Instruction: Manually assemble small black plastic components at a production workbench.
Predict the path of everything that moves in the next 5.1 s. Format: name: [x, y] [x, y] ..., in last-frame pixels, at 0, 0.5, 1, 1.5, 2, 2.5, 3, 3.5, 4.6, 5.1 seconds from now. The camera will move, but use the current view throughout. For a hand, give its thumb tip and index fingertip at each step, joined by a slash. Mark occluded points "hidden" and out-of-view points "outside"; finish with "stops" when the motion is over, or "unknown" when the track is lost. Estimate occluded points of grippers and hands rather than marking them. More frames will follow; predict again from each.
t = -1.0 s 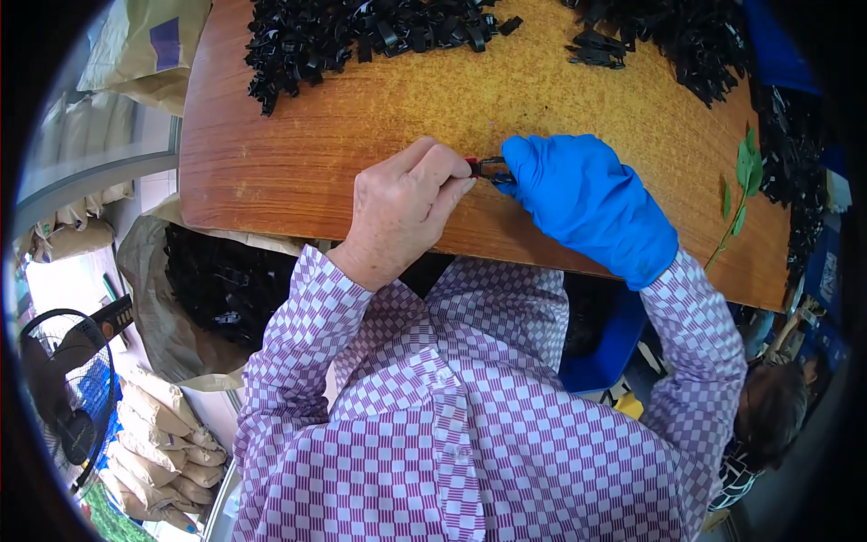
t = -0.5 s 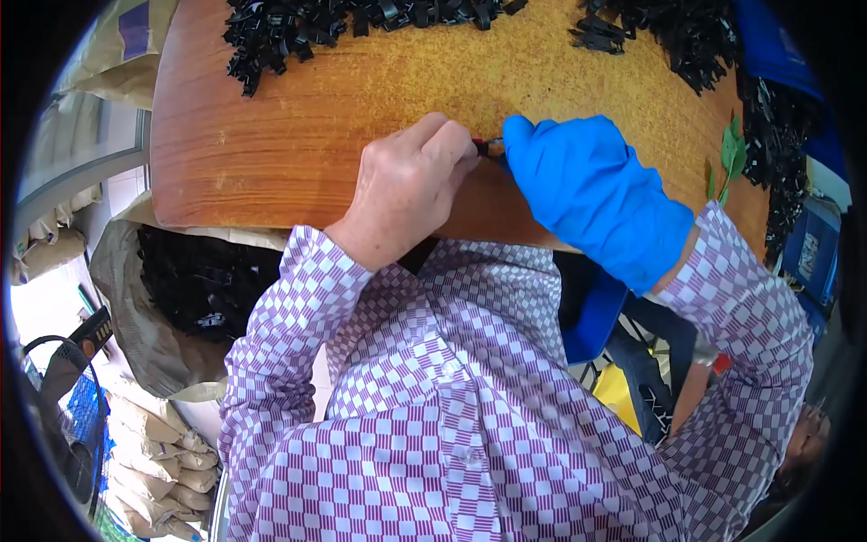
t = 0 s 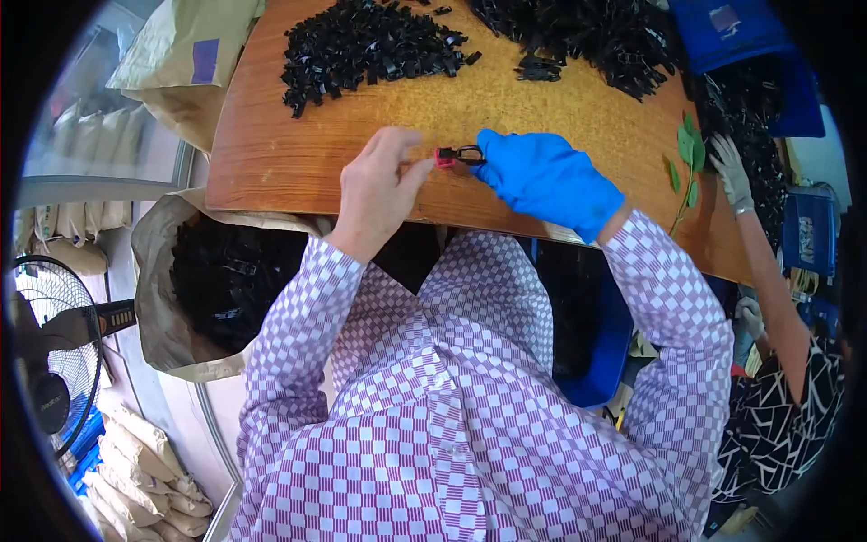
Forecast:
long black plastic clip: [470, 154] [494, 191] [486, 164] hidden hidden hidden hidden hidden hidden hidden
long black plastic clip: [538, 75] [538, 75] [538, 75] [533, 76] [538, 104] [542, 131] [541, 148] [511, 159] [480, 176] [484, 177]
long black plastic clip: [540, 62] [540, 62] [540, 62] [531, 61] [536, 88] [548, 103] stops
small black plastic piece: hidden hidden hidden hidden [421, 120] [420, 132] [419, 143] [446, 155] [463, 173] [472, 174]
left hand: [431, 164]/[424, 153] [467, 166]/[489, 173] [468, 141]/[494, 155] [418, 60]/[407, 64] [407, 142]/[408, 130] [409, 137]/[411, 127] [409, 143]/[414, 132] [448, 165]/[441, 151] [453, 183]/[448, 178] [462, 186]/[455, 179]
right hand: [487, 170]/[499, 162] [494, 209]/[498, 144] [478, 186]/[480, 107] [529, 91]/[539, 58] [545, 118]/[550, 108] [568, 141]/[568, 128] [557, 152]/[530, 129] [519, 172]/[516, 147] [497, 189]/[495, 169] [513, 179]/[512, 173]

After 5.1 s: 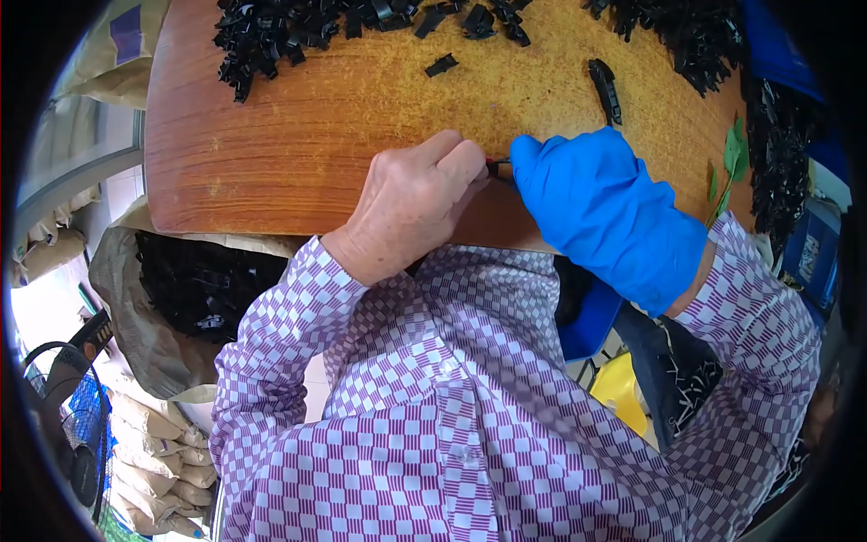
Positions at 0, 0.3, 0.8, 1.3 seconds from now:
long black plastic clip: [503, 168] [501, 162] [516, 211] [506, 213]
small black plastic piece: [489, 167] [483, 164] [488, 199] hidden
left hand: [474, 179]/[467, 175] [471, 170]/[464, 162] [480, 198]/[495, 185] [487, 179]/[506, 196]
right hand: [538, 174]/[538, 166] [532, 181]/[537, 170] [517, 227]/[525, 153] [492, 226]/[503, 156]

